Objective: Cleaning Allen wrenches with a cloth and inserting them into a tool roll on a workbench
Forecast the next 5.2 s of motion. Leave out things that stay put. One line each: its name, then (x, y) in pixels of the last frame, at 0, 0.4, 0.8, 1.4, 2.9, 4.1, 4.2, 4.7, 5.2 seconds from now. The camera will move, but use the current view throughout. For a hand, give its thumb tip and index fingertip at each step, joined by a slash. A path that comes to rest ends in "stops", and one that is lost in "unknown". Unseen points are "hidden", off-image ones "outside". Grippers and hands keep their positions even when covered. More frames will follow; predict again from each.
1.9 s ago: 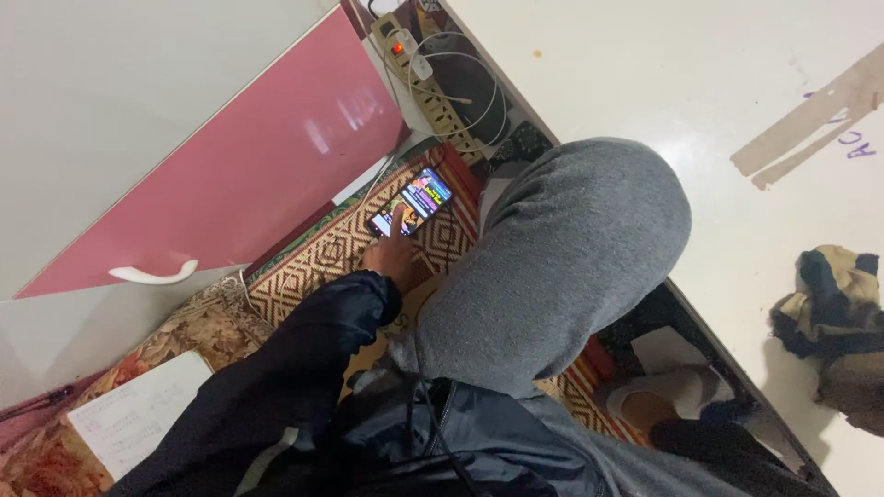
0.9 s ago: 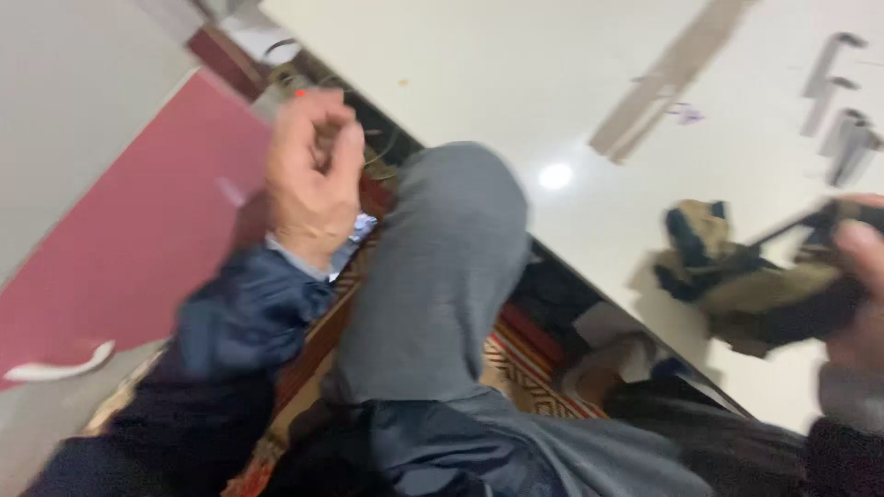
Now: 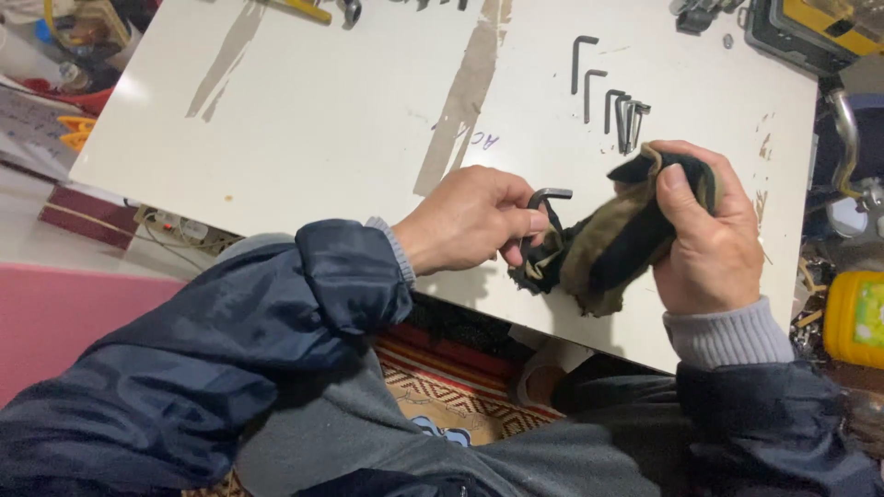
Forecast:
black and tan striped cloth: (615, 235) (581, 245) (553, 229) (579, 224) (596, 230) (581, 231) stops
large black Allen wrench: (537, 214) (545, 206) (553, 197) (565, 185) (552, 212) (551, 201) (549, 202) (534, 226) (531, 223)
left hand: (537, 224)/(536, 239) (562, 232)/(558, 239) (561, 209)/(556, 210) (567, 200)/(567, 194) (562, 203)/(563, 188) (568, 199)/(573, 174) (557, 202)/(568, 182) (551, 191)/(560, 204) (546, 189)/(557, 203)
right hand: (655, 180)/(647, 154) (567, 189)/(573, 160) (564, 171)/(567, 144) (590, 148)/(584, 129) (598, 172)/(600, 139) (598, 167)/(591, 158) (587, 170)/(584, 154) (574, 182)/(573, 154) (580, 173)/(592, 150)

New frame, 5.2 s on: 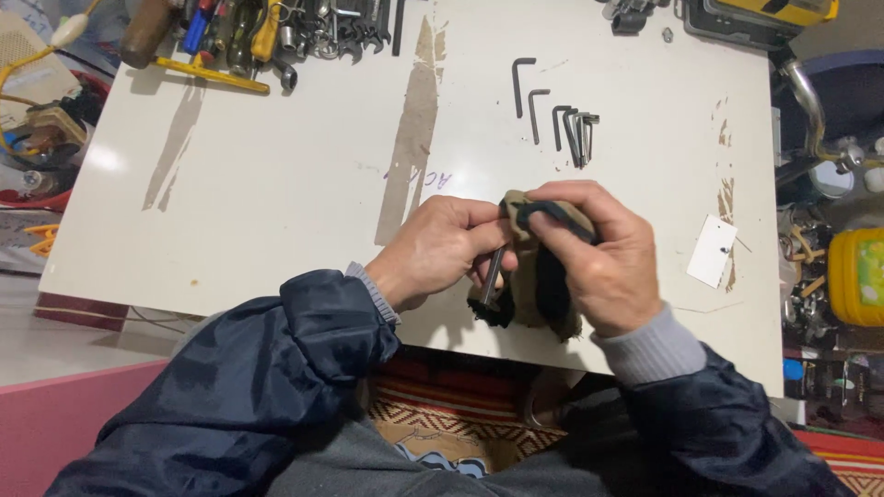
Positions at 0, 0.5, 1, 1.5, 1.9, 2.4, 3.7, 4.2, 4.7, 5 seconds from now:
black and tan striped cloth: (536, 269) (537, 268) (552, 246) (513, 275) (540, 272) (550, 259) (529, 265) stops
large black Allen wrench: (495, 262) (494, 262) (490, 234) (486, 196) (515, 227) (507, 195) (510, 222) stops
left hand: (503, 229)/(518, 239) (502, 229)/(517, 234) (493, 207)/(500, 197) (496, 201)/(498, 187) (499, 229)/(512, 231) (489, 218)/(500, 225) (512, 243)/(515, 229) (508, 246)/(517, 222) (505, 246)/(514, 219) (512, 248)/(519, 217)
right hand: (528, 214)/(535, 190) (531, 210)/(537, 187) (593, 172)/(589, 162) (492, 249)/(508, 201) (549, 255)/(550, 200) (571, 202)/(561, 178) (522, 205)/(536, 177) (530, 197)/(536, 185) (535, 197)/(542, 175) (522, 204)/(524, 185)

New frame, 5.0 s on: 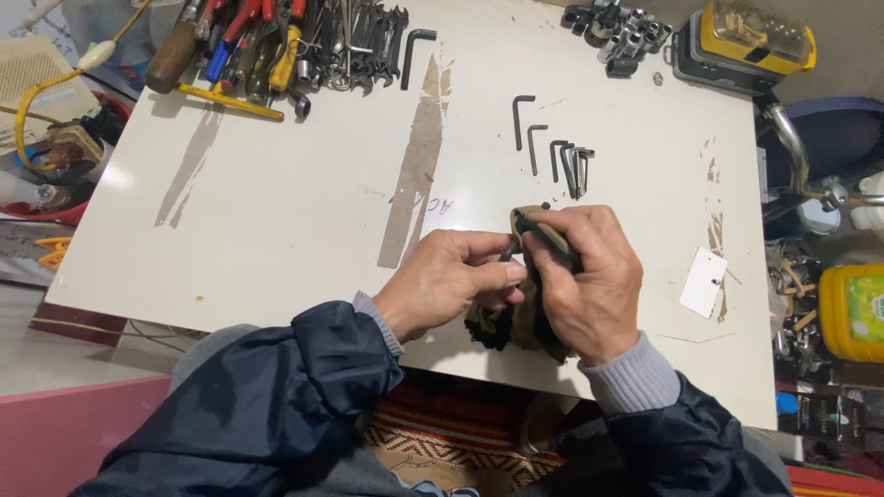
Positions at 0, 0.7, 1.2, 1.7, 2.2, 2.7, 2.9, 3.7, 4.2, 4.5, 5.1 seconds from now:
black and tan striped cloth: (529, 293) (534, 299) (534, 304) (529, 303) (523, 302) (526, 306) (548, 272) (525, 293) (572, 281) (531, 293) (558, 291)
large black Allen wrench: (517, 244) (531, 231) (529, 228) (525, 228) (520, 229) (525, 232) (515, 257) (519, 241) (522, 231) (524, 235) (530, 244)
left hand: (517, 275)/(523, 245) (519, 294)/(523, 245) (524, 299)/(525, 246) (518, 302)/(519, 251) (514, 305)/(514, 251) (513, 287)/(515, 244) (502, 254)/(517, 239) (490, 247)/(509, 260) (485, 240)/(504, 250) (495, 259)/(511, 257) (496, 244)/(510, 240)
right hand: (527, 234)/(529, 216) (534, 251)/(533, 235) (526, 259)/(525, 246) (519, 256)/(524, 242) (514, 262)/(516, 244) (517, 258)/(524, 239) (565, 218)/(570, 203) (519, 264)/(507, 238) (605, 229)/(599, 204) (534, 277)/(521, 240) (580, 242)/(570, 228)

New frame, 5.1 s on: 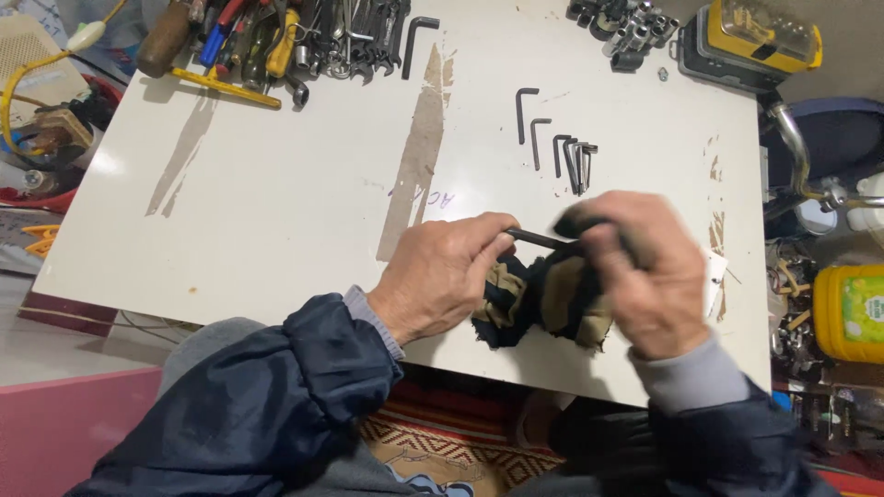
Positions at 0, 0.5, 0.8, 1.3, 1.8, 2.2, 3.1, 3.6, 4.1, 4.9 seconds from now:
black and tan striped cloth: (564, 287) (537, 310) (528, 304) (567, 284) (546, 290) (539, 289) (560, 231) (524, 276) (618, 279) (547, 312)
large black Allen wrench: (536, 239) (528, 248) (525, 244) (522, 240) (545, 240) (539, 231) (483, 166) (499, 256) (497, 207) hidden
left hand: (501, 238)/(515, 235) (517, 245)/(538, 230) (502, 261)/(508, 280) (492, 231)/(499, 251) (512, 238)/(526, 253) (506, 228)/(519, 246) (447, 180)/(466, 192) (494, 241)/(506, 261) (463, 203)/(478, 222) (502, 238)/(511, 248)
right hand: (586, 238)/(577, 223) (535, 281)/(539, 250) (529, 287)/(533, 261) (603, 204)/(593, 188) (578, 216)/(553, 200) (583, 224)/(566, 195) (654, 227)/(630, 214) (523, 265)/(523, 239) (620, 229)/(647, 201) (543, 237)/(537, 230)

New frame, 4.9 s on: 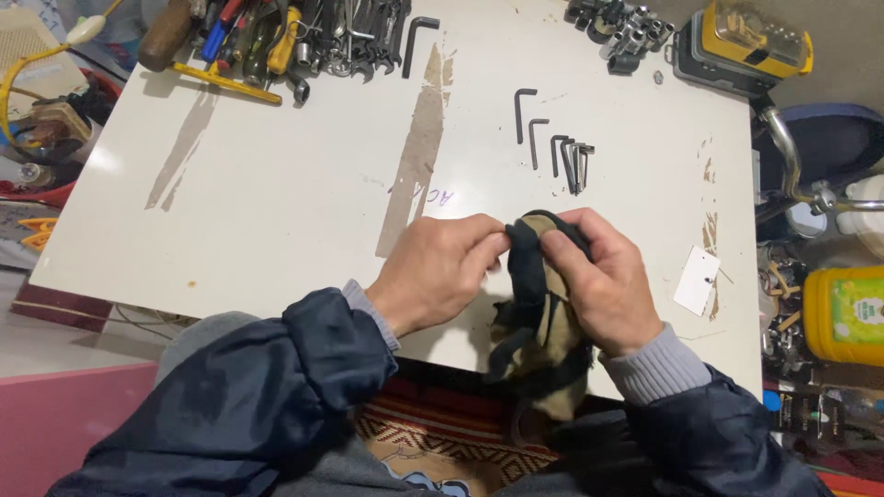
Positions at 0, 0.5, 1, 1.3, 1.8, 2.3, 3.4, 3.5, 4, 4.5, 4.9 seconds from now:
black and tan striped cloth: (543, 311) (539, 323) (523, 254) (508, 249) (511, 254) (511, 258) (536, 261) (515, 259) (553, 257) (544, 275) (533, 258)
large black Allen wrench: hidden hidden (493, 233) (505, 238) (525, 209) (524, 206) (515, 220) (514, 221) (522, 230) (520, 240) (500, 236)
left hand: (499, 237)/(508, 247) (502, 238)/(507, 251) (485, 219)/(498, 222) (485, 219)/(500, 232) (485, 216)/(502, 230) (485, 212)/(503, 229) (493, 222)/(506, 225) (491, 220)/(503, 226) (496, 229)/(506, 234) (501, 216)/(516, 252) (484, 199)/(504, 236)
right hand: (539, 236)/(533, 230) (556, 215)/(537, 217) (528, 234)/(531, 210) (519, 240)/(506, 221) (521, 246)/(517, 221) (527, 238)/(512, 218) (550, 226)/(547, 198) (531, 242)/(521, 216) (568, 211)/(574, 177) (554, 213)/(566, 189) (530, 241)/(533, 216)

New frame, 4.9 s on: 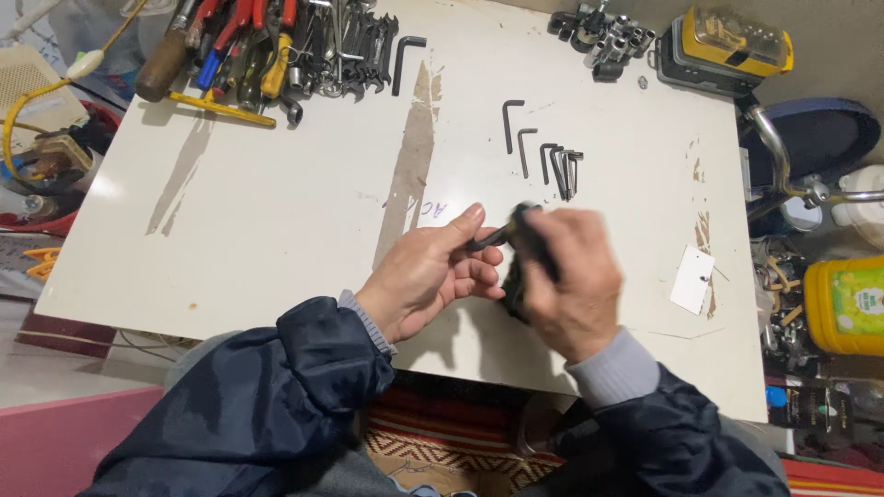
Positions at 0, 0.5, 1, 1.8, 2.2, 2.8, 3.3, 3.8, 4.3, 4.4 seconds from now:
black and tan striped cloth: (525, 260) (506, 259) (508, 261) (528, 294) (523, 303) (527, 293) (533, 281) (549, 277) (522, 302) (531, 302)
large black Allen wrench: (492, 239) (511, 223) (511, 226) (490, 231) (477, 228) (496, 286) (498, 283) (491, 266) (496, 274) (501, 271)
left hand: (474, 204)/(496, 239) (481, 214)/(498, 248) (483, 213)/(497, 252) (497, 224)/(500, 241) (480, 215)/(490, 237) (509, 259)/(504, 298) (506, 257)/(505, 291) (497, 253)/(499, 285) (503, 270)/(491, 299) (507, 267)/(491, 294)
right hand: (521, 243)/(522, 218) (512, 252)/(501, 231) (516, 255)/(507, 231) (526, 241)/(535, 212) (517, 246)/(530, 212) (515, 259)/(514, 224) (522, 253)/(519, 223) (554, 238)/(560, 208) (522, 267)/(516, 232) (525, 263)/(523, 228)

